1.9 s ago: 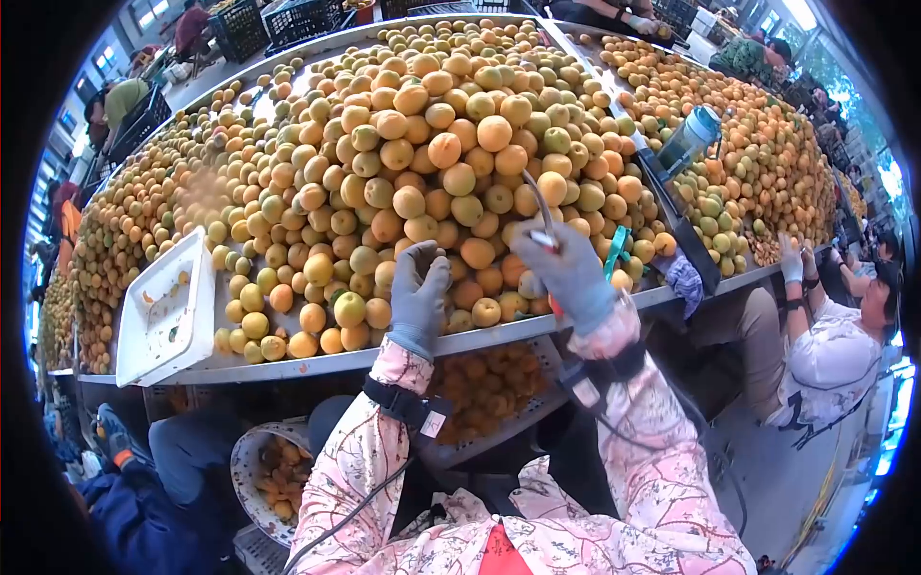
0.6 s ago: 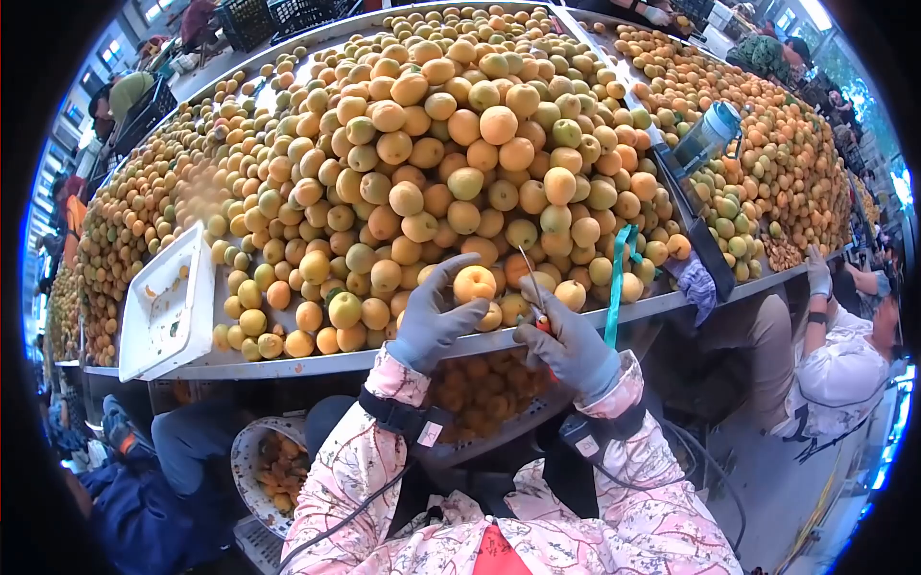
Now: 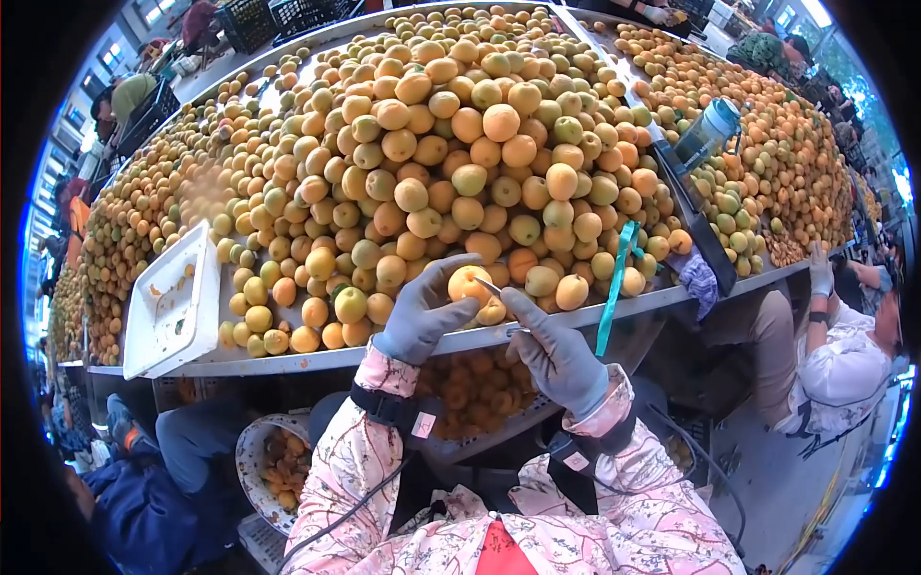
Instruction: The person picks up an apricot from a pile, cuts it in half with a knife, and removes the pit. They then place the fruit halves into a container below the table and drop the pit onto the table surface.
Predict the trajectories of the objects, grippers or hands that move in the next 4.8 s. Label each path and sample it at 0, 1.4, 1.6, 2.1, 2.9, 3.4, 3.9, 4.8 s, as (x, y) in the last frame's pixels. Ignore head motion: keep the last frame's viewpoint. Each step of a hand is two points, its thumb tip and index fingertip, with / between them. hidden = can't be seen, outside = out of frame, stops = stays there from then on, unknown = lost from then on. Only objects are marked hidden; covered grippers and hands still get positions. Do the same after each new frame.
red-handled curved knife: (511, 309) (499, 319) (492, 313) (495, 315) (501, 319) (506, 323) hidden hidden
left hand: (478, 304)/(476, 259) (466, 288)/(467, 262) (468, 283)/(472, 269) (464, 291)/(471, 284) (479, 293)/(489, 284) (482, 298)/(481, 283) (480, 288)/(489, 285) (457, 270)/(472, 276)
right hand: (520, 340)/(508, 293) (490, 331)/(489, 319) (482, 323)/(486, 326) (479, 326)/(483, 301) (490, 322)/(484, 313) (501, 318)/(495, 319) (481, 330)/(482, 318) (460, 320)/(478, 316)

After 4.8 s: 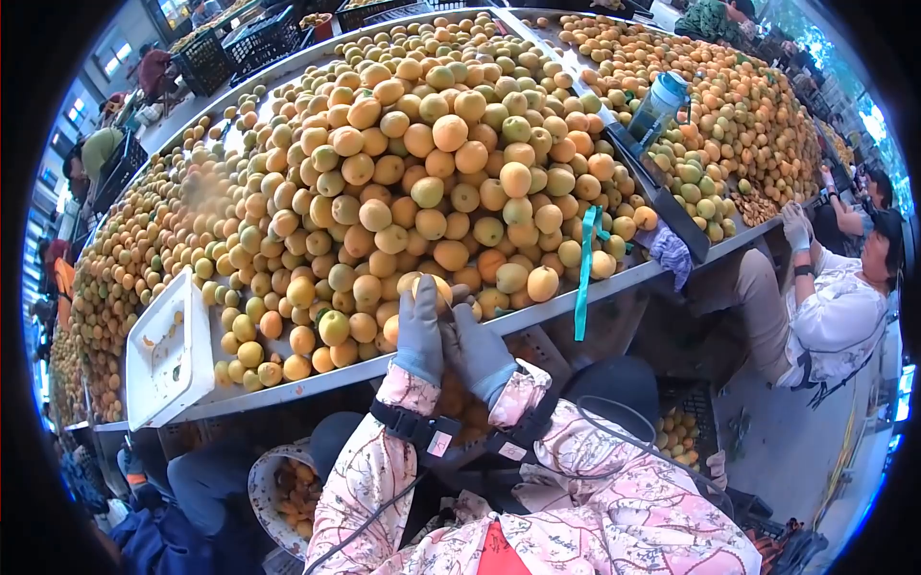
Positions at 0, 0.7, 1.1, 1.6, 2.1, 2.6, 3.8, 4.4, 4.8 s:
red-handled curved knife: hidden hidden (505, 347) (522, 375) (610, 427) (685, 445) (688, 467) (697, 464) (669, 476)
orange apricot: (432, 292) (472, 314) (480, 305) (462, 314) (573, 442) (619, 470) (635, 481) (582, 476) (587, 475)
left hand: (425, 279)/(442, 283) (487, 324)/(463, 300) (458, 301)/(450, 287) (439, 326)/(456, 331) (593, 400)/(599, 382) (647, 423)/(648, 411) (645, 495)/(639, 454) (565, 462)/(588, 447) (572, 465)/(587, 448)
right hand: (437, 326)/(455, 320) (466, 333)/(471, 294) (483, 331)/(494, 278) (504, 367)/(488, 299) (612, 407)/(609, 363) (715, 413)/(706, 380) (719, 437)/(710, 401) (695, 453)/(675, 455) (665, 467)/(644, 469)

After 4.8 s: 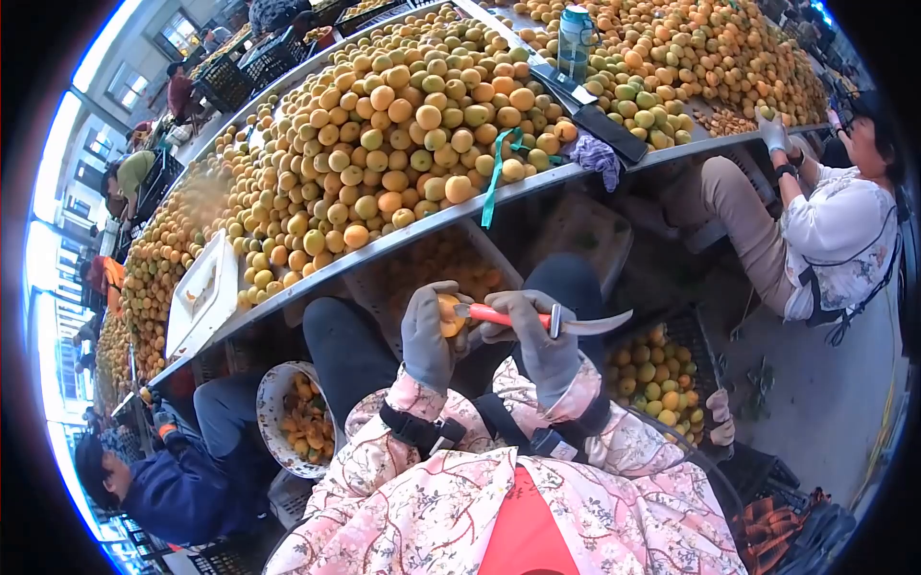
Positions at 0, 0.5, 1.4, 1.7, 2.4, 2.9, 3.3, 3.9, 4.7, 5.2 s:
red-handled curved knife: (532, 319) (531, 312) (433, 275) (403, 273) (397, 227) (399, 167) (368, 195) (361, 215) (379, 246) (374, 246)
orange apricot: (450, 313) (458, 325) (413, 282) hidden hidden hidden hidden hidden hidden hidden
yellow-orange apricot: hidden hidden hidden hidden hidden hidden (369, 209) (350, 228) (362, 253) (357, 258)
left hand: (425, 292)/(451, 288) (449, 298)/(468, 302) (391, 258)/(423, 260) (393, 267)/(408, 270) (389, 268)/(390, 266) (407, 277)/(398, 283) (390, 267)/(395, 272) (358, 264)/(367, 264) (369, 266)/(357, 245) (373, 273)/(358, 249)
right hand: (516, 300)/(498, 305) (515, 291)/(494, 304) (411, 281)/(414, 267) (395, 285)/(402, 276) (378, 234)/(388, 230) (393, 172)/(402, 159) (368, 218)/(377, 202) (345, 234)/(351, 209) (355, 252)/(366, 250) (351, 260)/(369, 249)

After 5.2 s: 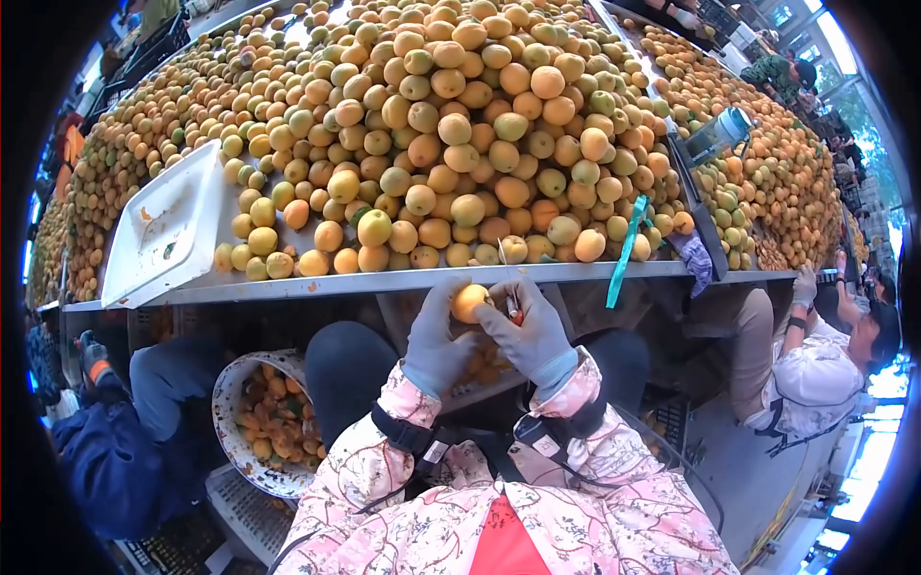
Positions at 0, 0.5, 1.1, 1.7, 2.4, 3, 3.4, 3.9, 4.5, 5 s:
red-handled curved knife: (514, 305) (573, 278) (534, 175) (511, 341) (503, 356) (512, 333) (477, 326) (488, 333) (561, 255) (616, 306)
yellow-orange apricot: (471, 302) (481, 334) (468, 298) (460, 313) (465, 334) (460, 331) (455, 333) (463, 320) (465, 307) (520, 315)
left hand: (485, 329)/(468, 285) (493, 368)/(493, 310) (476, 321)/(472, 267) (459, 321)/(478, 288) (479, 348)/(487, 317) (458, 325)/(477, 312) (442, 307)/(468, 315) (460, 297)/(471, 307) (439, 288)/(490, 296) (519, 321)/(524, 294)
right hand: (477, 314)/(494, 298) (547, 276)/(543, 274) (531, 171)/(548, 131) (498, 310)/(481, 274) (507, 334)/(477, 308) (519, 352)/(505, 321) (479, 347)/(483, 301) (489, 321)/(473, 301) (548, 273)/(552, 226) (603, 304)/(634, 265)

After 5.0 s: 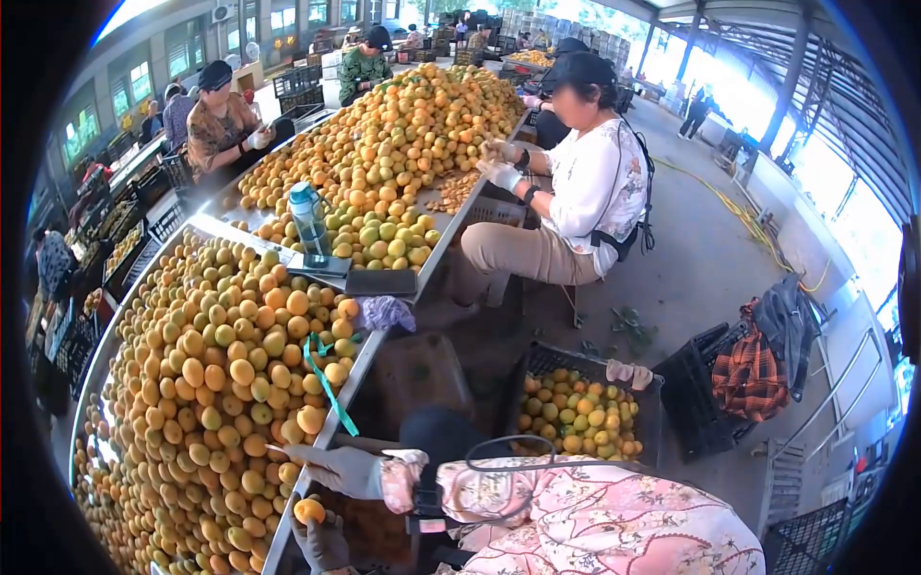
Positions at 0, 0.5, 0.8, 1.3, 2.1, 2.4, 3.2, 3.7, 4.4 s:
red-handled curved knife: (309, 464) (360, 483) (407, 449) (456, 449) (435, 454) (359, 476) (273, 478) (280, 478) (282, 477)
yellow-orange apricot: (309, 510) (312, 528) (330, 536) (376, 522) (366, 508) (305, 500) (242, 483) (252, 470) (259, 469)
left hand: (308, 516)/(301, 497) (317, 532)/(318, 522) (316, 544)/(330, 523) (354, 539)/(354, 510) (370, 525)/(349, 487) (311, 510)/(294, 479) (246, 492)/(238, 464) (245, 474)/(249, 458) (250, 470)/(259, 458)
right hand: (306, 471)/(283, 440) (362, 494)/(330, 470) (416, 466)/(388, 435) (460, 465)/(446, 434) (451, 476)/(420, 452) (377, 485)/(339, 464) (289, 487)/(262, 471) (286, 489)/(272, 467) (288, 485)/(273, 461)

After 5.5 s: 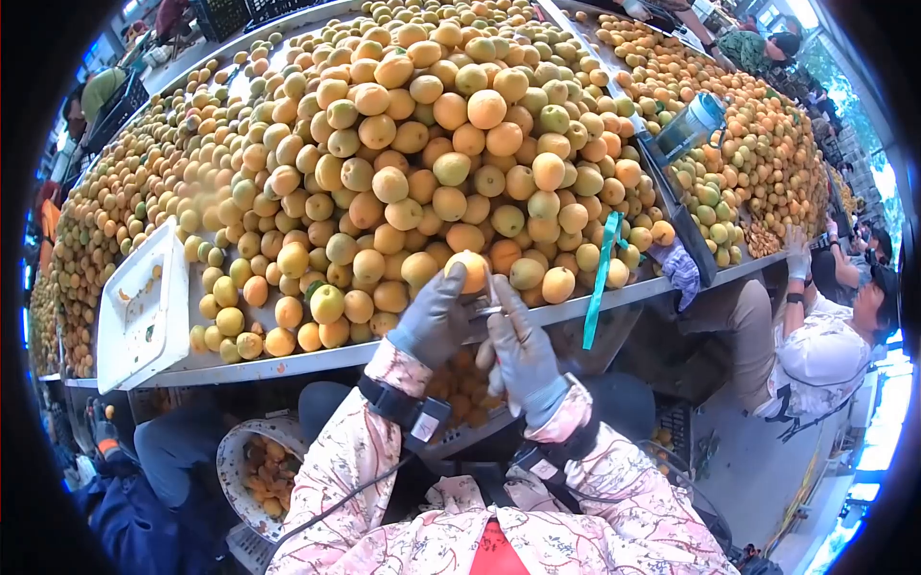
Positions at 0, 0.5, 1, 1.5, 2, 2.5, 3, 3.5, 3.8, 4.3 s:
red-handled curved knife: (492, 306) (485, 315) (490, 314) (475, 326) (497, 354) (500, 357) (498, 343) (485, 303) (483, 303) (501, 334)
yellow-orange apricot: (466, 272) (466, 280) (469, 276) (452, 282) (481, 305) (484, 310) (475, 289) (473, 286) (472, 291) (480, 295)
left hand: (454, 265)/(483, 269) (457, 280)/(479, 275) (466, 277)/(469, 275) (471, 271)/(453, 274) (506, 310)/(476, 289) (500, 311)/(481, 298) (488, 279)/(478, 282) (492, 288)/(473, 280) (499, 293)/(470, 282) (504, 297)/(482, 287)
right hand: (497, 319)/(497, 286) (481, 329)/(487, 290) (482, 326)/(499, 280) (467, 337)/(488, 280) (484, 351)/(481, 284) (485, 349)/(487, 291) (482, 335)/(493, 267) (465, 313)/(478, 253) (467, 331)/(477, 271) (474, 330)/(479, 271)

